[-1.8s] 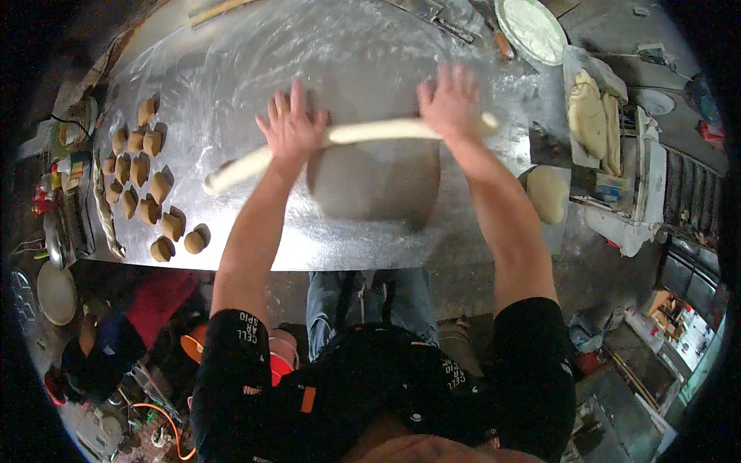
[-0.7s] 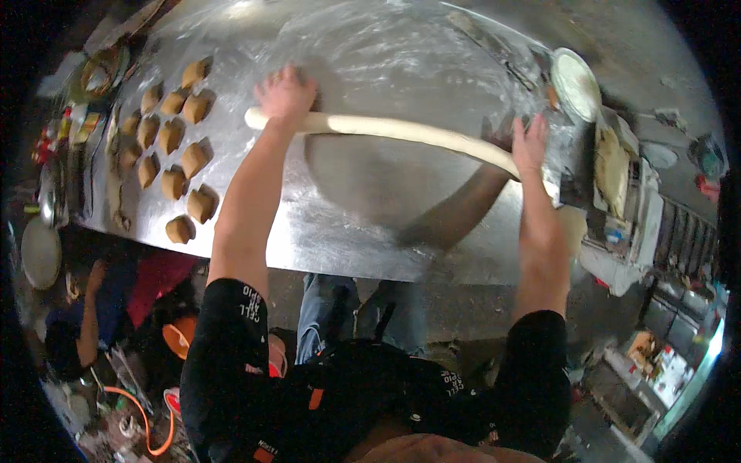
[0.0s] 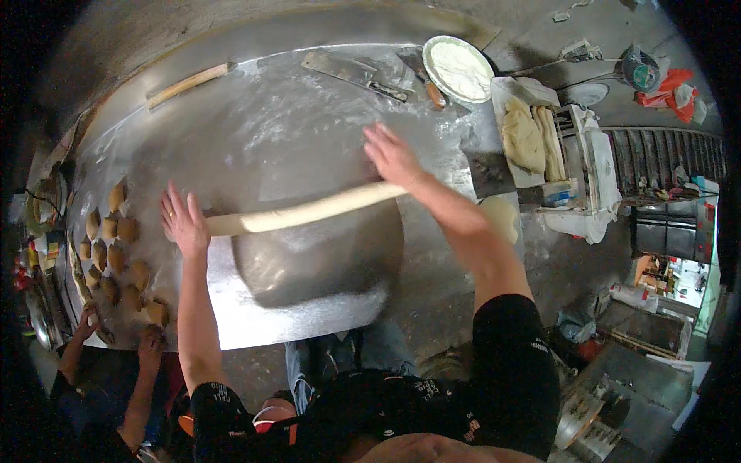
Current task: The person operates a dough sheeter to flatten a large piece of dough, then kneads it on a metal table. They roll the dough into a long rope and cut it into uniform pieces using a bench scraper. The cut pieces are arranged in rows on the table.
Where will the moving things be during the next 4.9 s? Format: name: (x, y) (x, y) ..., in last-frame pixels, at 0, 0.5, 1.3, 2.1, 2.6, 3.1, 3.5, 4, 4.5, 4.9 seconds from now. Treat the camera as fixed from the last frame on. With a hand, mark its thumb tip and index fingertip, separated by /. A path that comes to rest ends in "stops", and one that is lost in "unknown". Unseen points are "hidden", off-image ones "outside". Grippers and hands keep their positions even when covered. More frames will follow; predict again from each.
long white dough rope: (303, 213) (283, 182) (290, 200) (311, 246) (291, 232) (300, 242) (316, 262) (313, 215) (313, 217) (310, 235)
round brown dough ball: (181, 326) (181, 326) (181, 326) (167, 331) (156, 335) (156, 335) (156, 335) hidden hidden hidden
left hand: (197, 203)/(176, 189) (263, 293)/(244, 278) (240, 221)/(221, 201) (174, 322)/(164, 324) (215, 232)/(196, 221) (223, 245)/(200, 231) (224, 284)/(205, 265) (282, 199)/(257, 180) (234, 208)/(212, 194) (213, 251)/(191, 234)
right hand: (374, 149)/(374, 133) (478, 97)/(481, 95) (347, 184)/(351, 160) (385, 248)/(382, 232) (269, 224)/(276, 196) (322, 222)/(328, 201) (354, 236)/(355, 210) (381, 183)/(392, 158) (407, 168)/(415, 146) (431, 203)/(435, 182)

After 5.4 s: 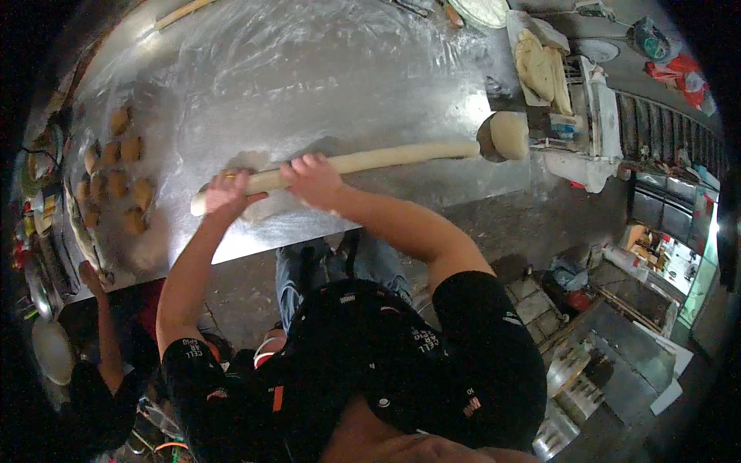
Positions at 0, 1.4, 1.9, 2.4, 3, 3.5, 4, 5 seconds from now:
long white dough rope: (343, 164) (317, 167) (333, 166) (326, 168) (323, 170) (340, 165) (245, 181) (245, 181)
metal cleaver: (405, 6) (405, 6) (405, 6) (405, 6) (405, 6) (418, 34) (486, 158) (452, 160)
left hand: (259, 198)/(243, 173) (254, 186)/(233, 162) (218, 204)/(206, 181) (274, 197)/(260, 172) (248, 202)/(232, 181) (322, 184)/(311, 159) (450, 127)/(438, 122) (464, 95)/(455, 82)
right hand: (300, 190)/(299, 171) (419, 156)/(431, 136) (376, 171)/(379, 155) (443, 165)/(448, 141) (424, 118)/(425, 97) (436, 73)/(429, 47) (476, 193)/(479, 188) (445, 196)/(447, 187)

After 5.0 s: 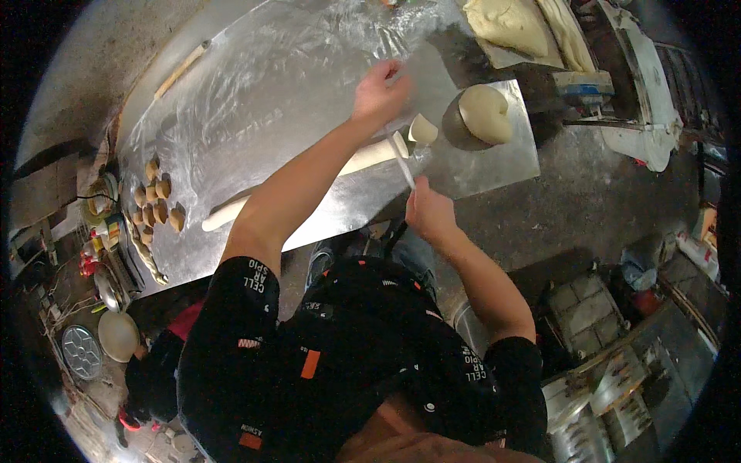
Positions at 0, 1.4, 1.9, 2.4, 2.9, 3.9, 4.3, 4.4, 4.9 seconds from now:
metal cleaver: (403, 160) (333, 191) (310, 202) (288, 208) (266, 214) (243, 210) (231, 220) (222, 211) (221, 222)
small white dough piece: hidden hidden hidden hidden hidden hidden (260, 195) (257, 181) (240, 188)
left hand: (407, 81)/(399, 69) (340, 120)/(338, 115) (316, 128)/(316, 125) (293, 136)/(295, 131) (275, 138)/(277, 133) (232, 138)/(235, 131) (243, 152)/(243, 147) (228, 143)/(228, 137) (226, 157)/(229, 152)
right hand: (414, 198)/(418, 187) (362, 224)/(367, 211) (343, 230)/(347, 215) (323, 235)/(327, 220) (307, 234)/(311, 222) (276, 224)/(276, 210) (273, 237)/(276, 220) (266, 224)/(268, 210) (262, 236)/(263, 221)

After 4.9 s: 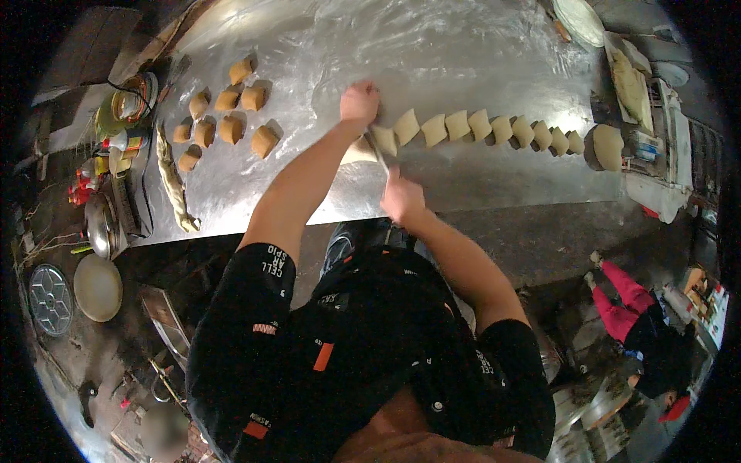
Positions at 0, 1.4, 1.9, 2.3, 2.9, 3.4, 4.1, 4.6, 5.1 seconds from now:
metal cleaver: (379, 153) (339, 171) (343, 166) (413, 155) (580, 138) (565, 130) (586, 107) stops
small white dough piece: (575, 142) (575, 142) (575, 142) (575, 142) (575, 142) (575, 142) (575, 142) (567, 140) (549, 84)
small white dough piece: (559, 141) (559, 141) (559, 141) (559, 141) (559, 141) (559, 141) (559, 141) (559, 141) (521, 70)
left hand: (372, 87)/(370, 85) (320, 105)/(321, 105) (322, 108)/(323, 107) (319, 157)/(310, 145) (303, 175)/(304, 174) (391, 151)/(381, 142) (545, 127)/(549, 119) (531, 154)/(528, 131) (519, 79)/(505, 69)
right hand: (386, 190)/(392, 173) (356, 210)/(360, 198) (356, 205)/(360, 190) (410, 197)/(408, 188) (579, 169)/(581, 169) (563, 163)/(569, 161) (629, 110)/(627, 108) (557, 148)/(558, 127) (551, 88)/(541, 76)

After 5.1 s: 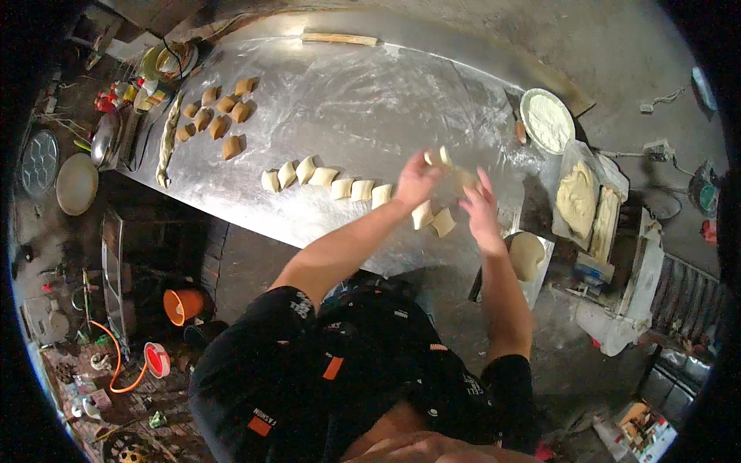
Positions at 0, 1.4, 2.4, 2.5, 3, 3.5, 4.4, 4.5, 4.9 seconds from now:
large white dough lump: (527, 255) (522, 259) (412, 164) (412, 164) (418, 220) (416, 194) (415, 197) (421, 175) (410, 236)
left hand: (439, 167)/(435, 156) (310, 149)/(303, 139) (361, 180)/(353, 163) (349, 199)/(344, 178) (343, 216)/(336, 193) (338, 214)/(332, 192) (336, 216)/(331, 194) (334, 218)/(330, 196) (345, 207)/(345, 189)
right hand: (473, 184)/(474, 172) (522, 240)/(542, 237) (487, 198)/(490, 191) (457, 144)/(459, 136) (396, 239)/(419, 218) (403, 195)/(420, 174) (398, 183)/(417, 165) (408, 137)/(430, 123) (388, 234)/(405, 213)

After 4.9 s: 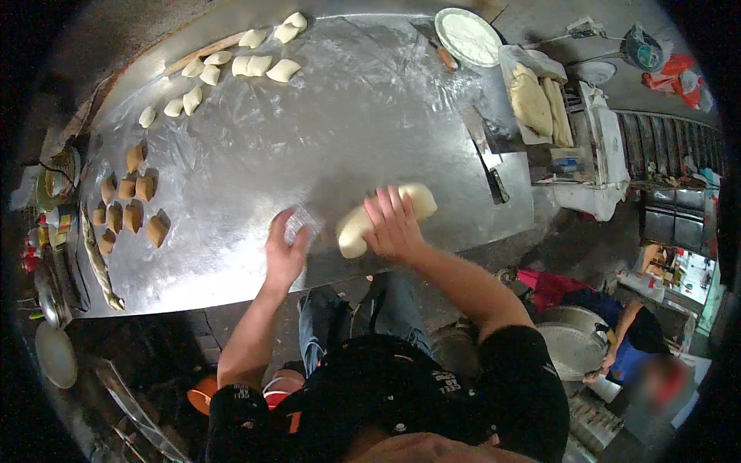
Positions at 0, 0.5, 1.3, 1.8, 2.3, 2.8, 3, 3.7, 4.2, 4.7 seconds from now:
large white dough lump: (386, 219) (364, 215) (356, 180) (347, 195) (340, 209) (338, 218) (329, 171) (333, 202) (342, 214) (336, 217)
left hand: (304, 229)/(293, 211) (365, 235)/(355, 205) (367, 147)/(353, 129) (334, 187)/(315, 163) (326, 215)/(310, 194) (315, 233)/(296, 211) (291, 147)/(268, 132) (365, 210)/(357, 186) (342, 223)/(317, 200) (309, 231)/(283, 215)
right hand: (363, 229)/(368, 198) (361, 237)/(365, 210) (370, 154)/(382, 131) (369, 189)/(386, 161) (335, 209)/(340, 188) (355, 215)/(362, 191) (350, 124)/(362, 103) (367, 203)/(369, 185) (383, 222)/(389, 198) (392, 217)/(402, 194)

